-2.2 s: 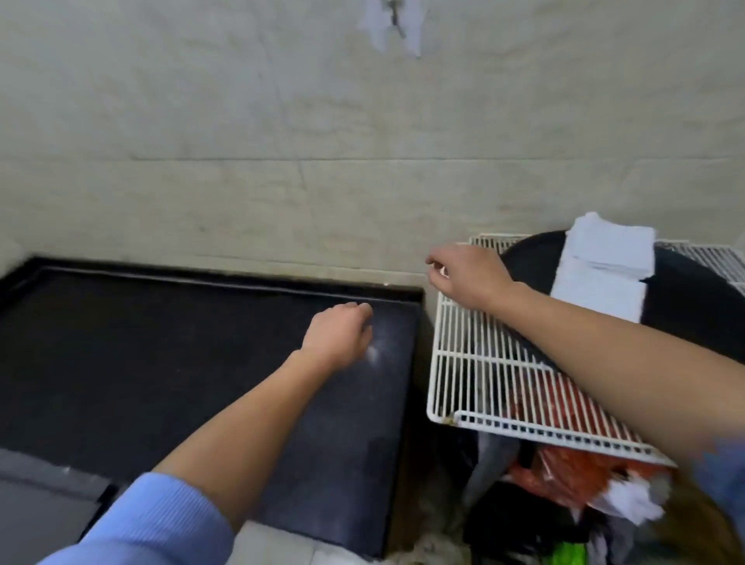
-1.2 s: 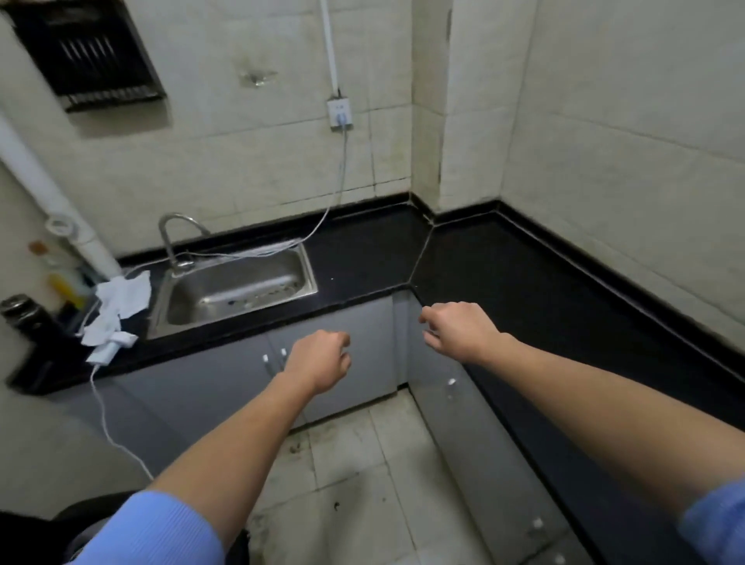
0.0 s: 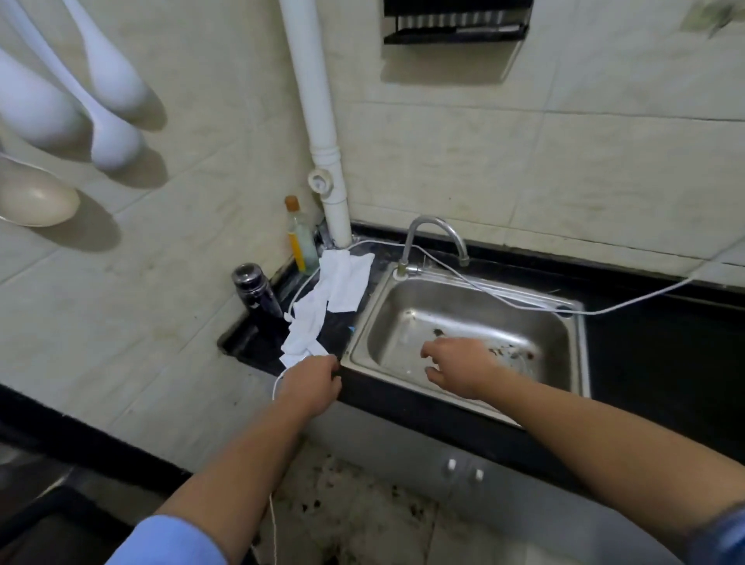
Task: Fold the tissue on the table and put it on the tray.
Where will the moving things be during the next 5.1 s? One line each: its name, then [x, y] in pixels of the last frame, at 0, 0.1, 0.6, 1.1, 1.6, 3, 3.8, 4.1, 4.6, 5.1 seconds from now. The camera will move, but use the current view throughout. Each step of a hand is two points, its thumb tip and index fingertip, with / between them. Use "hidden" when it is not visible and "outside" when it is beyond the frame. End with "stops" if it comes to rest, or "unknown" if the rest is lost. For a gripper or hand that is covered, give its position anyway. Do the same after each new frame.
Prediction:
white tissue: [306, 320] [306, 320] [306, 320] [311, 306] [364, 297] outside [726, 447] [716, 451] [723, 443] outside
left hand: [338, 376]/[334, 373] [333, 364]/[331, 360] [317, 326]/[311, 317] [308, 321]/[309, 319] [364, 275]/[365, 280] outside [714, 406]/[705, 405] [673, 385]/[668, 385] [675, 375]/[681, 372] [719, 427]/[721, 430]
right hand: [423, 365]/[421, 350] [416, 358]/[414, 345] [382, 319]/[381, 315] [387, 324]/[387, 320] [427, 318]/[430, 315] outside outside outside outside outside

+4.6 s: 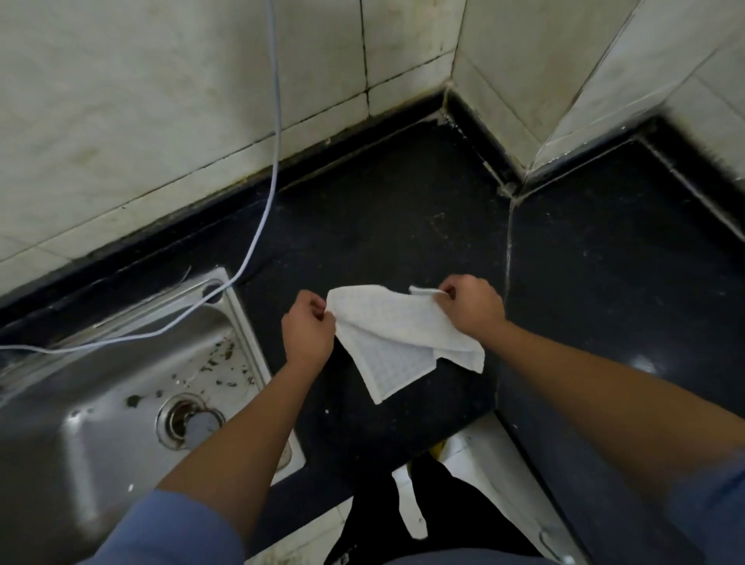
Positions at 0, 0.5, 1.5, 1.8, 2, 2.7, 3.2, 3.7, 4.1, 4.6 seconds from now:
white tissue: [398, 334] [410, 313] [423, 339] [422, 325] [421, 323] [421, 323] [419, 322] [374, 328] [375, 324] [381, 324]
left hand: [325, 316]/[325, 311] [381, 342]/[385, 339] [365, 374]/[370, 367] [355, 316]/[351, 317] [356, 310]/[351, 314] [364, 355]/[359, 360] [364, 347]/[368, 318] [318, 348]/[317, 329] [317, 350]/[318, 333] [369, 349]/[364, 306]
right hand: [440, 293]/[441, 296] [453, 331]/[453, 324] [492, 352]/[485, 350] [476, 291]/[473, 284] [471, 286]/[471, 282] [494, 336]/[492, 337] [468, 307]/[482, 313] [379, 320]/[382, 308] [358, 331]/[365, 322] [403, 336]/[402, 293]

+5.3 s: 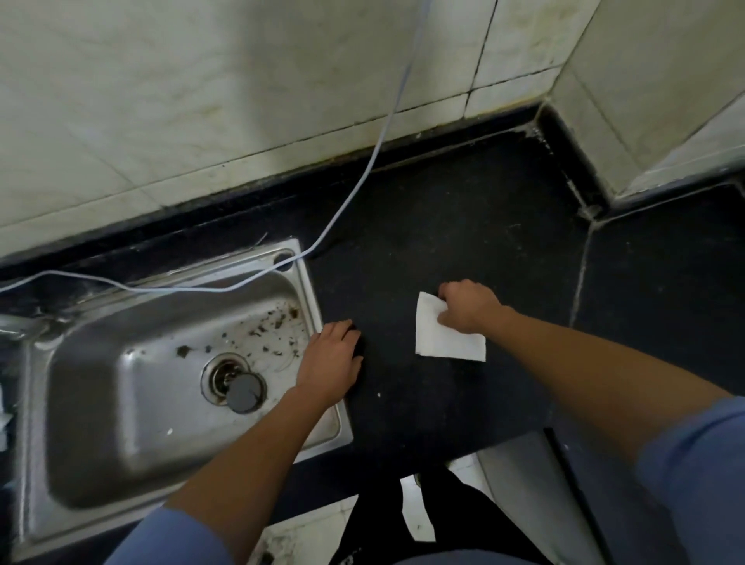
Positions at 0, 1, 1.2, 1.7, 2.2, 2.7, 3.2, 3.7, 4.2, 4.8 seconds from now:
white tissue: [447, 330] outside outside hidden hidden hidden hidden hidden hidden hidden
left hand: [361, 353]/[359, 327] outside outside outside unknown
right hand: [444, 314]/[446, 303] outside outside unknown

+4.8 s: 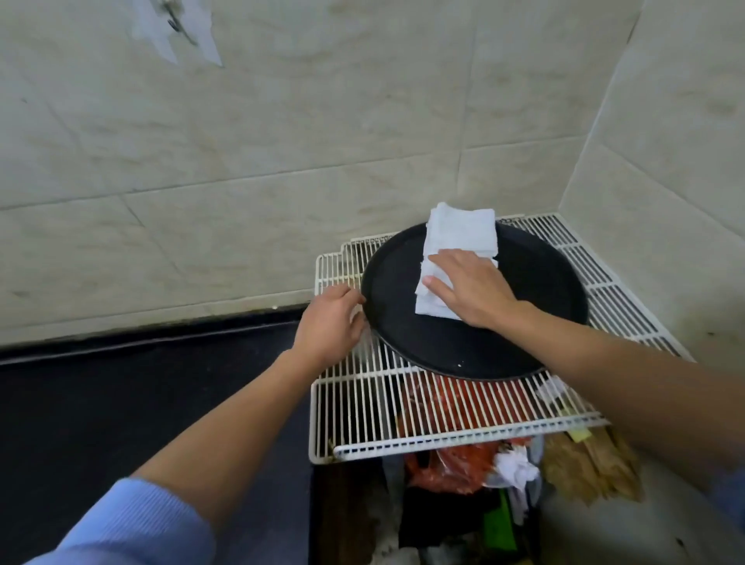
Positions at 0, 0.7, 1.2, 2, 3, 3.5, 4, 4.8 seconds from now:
left hand: [362, 311]/[363, 299] outside outside unknown
right hand: [428, 278]/[431, 256] outside outside unknown

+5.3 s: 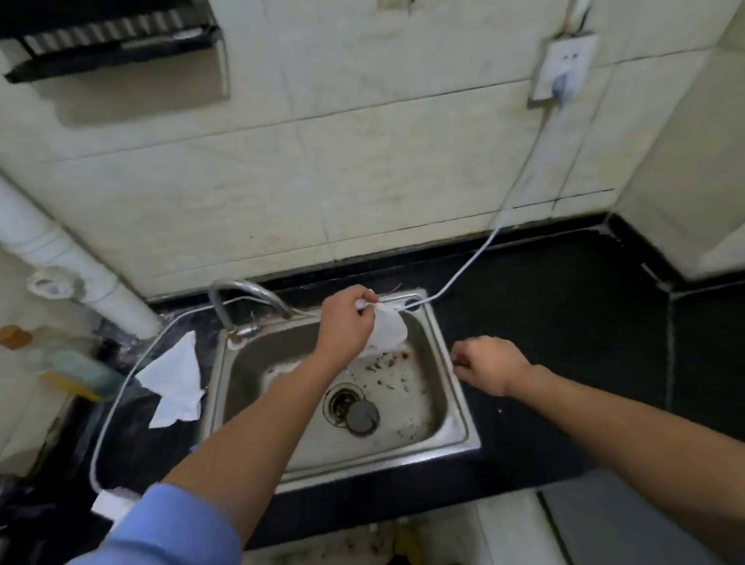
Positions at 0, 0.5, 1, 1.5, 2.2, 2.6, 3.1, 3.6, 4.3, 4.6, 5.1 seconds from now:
white tissue: [384, 327] [552, 344] [531, 369] [539, 372] [586, 392] [617, 380] [613, 383] [573, 367] [584, 372] [579, 368] [585, 364]
left hand: [366, 304]/[376, 300] [539, 303]/[555, 305] [494, 362]/[493, 371] [512, 342]/[513, 347] [574, 364]/[569, 369] [582, 367]/[579, 348] [563, 352]/[564, 359] [539, 359]/[525, 352] [545, 359]/[549, 338] [543, 348]/[539, 336] [559, 407]/[558, 402]
right hand: [452, 368]/[452, 361] [608, 393]/[607, 389] [586, 366]/[582, 366] [581, 377]/[574, 371] [622, 409]/[622, 401] [668, 401]/[667, 388] [672, 383]/[697, 383] [619, 387]/[633, 370] [638, 397]/[624, 381] [641, 421]/[628, 402] [645, 417]/[653, 418]

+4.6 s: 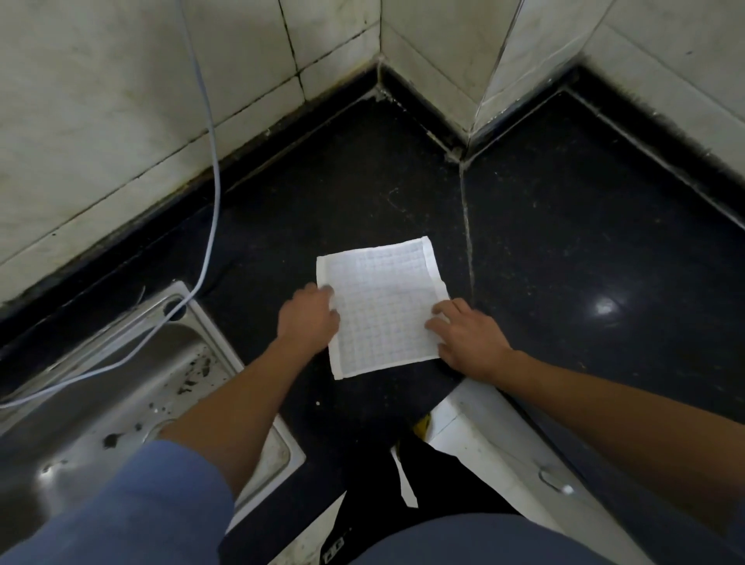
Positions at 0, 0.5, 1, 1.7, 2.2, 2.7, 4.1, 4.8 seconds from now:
white tissue: [382, 306] [384, 303] [393, 330] [395, 313] [394, 314] [394, 312] [356, 319] [361, 321]
left hand: [335, 307]/[329, 289] [368, 371]/[367, 363] [346, 369]/[354, 363] [333, 293]/[330, 284] [328, 357]/[327, 352] [346, 342]/[347, 314] [344, 341]/[337, 298] [274, 399]/[266, 373]
right hand: [444, 345]/[432, 325] [444, 346]/[452, 343] [459, 347]/[462, 353] [446, 285]/[448, 272] [460, 321]/[464, 323] [442, 297]/[453, 298] [376, 332]/[371, 291] [354, 308]/[353, 293]

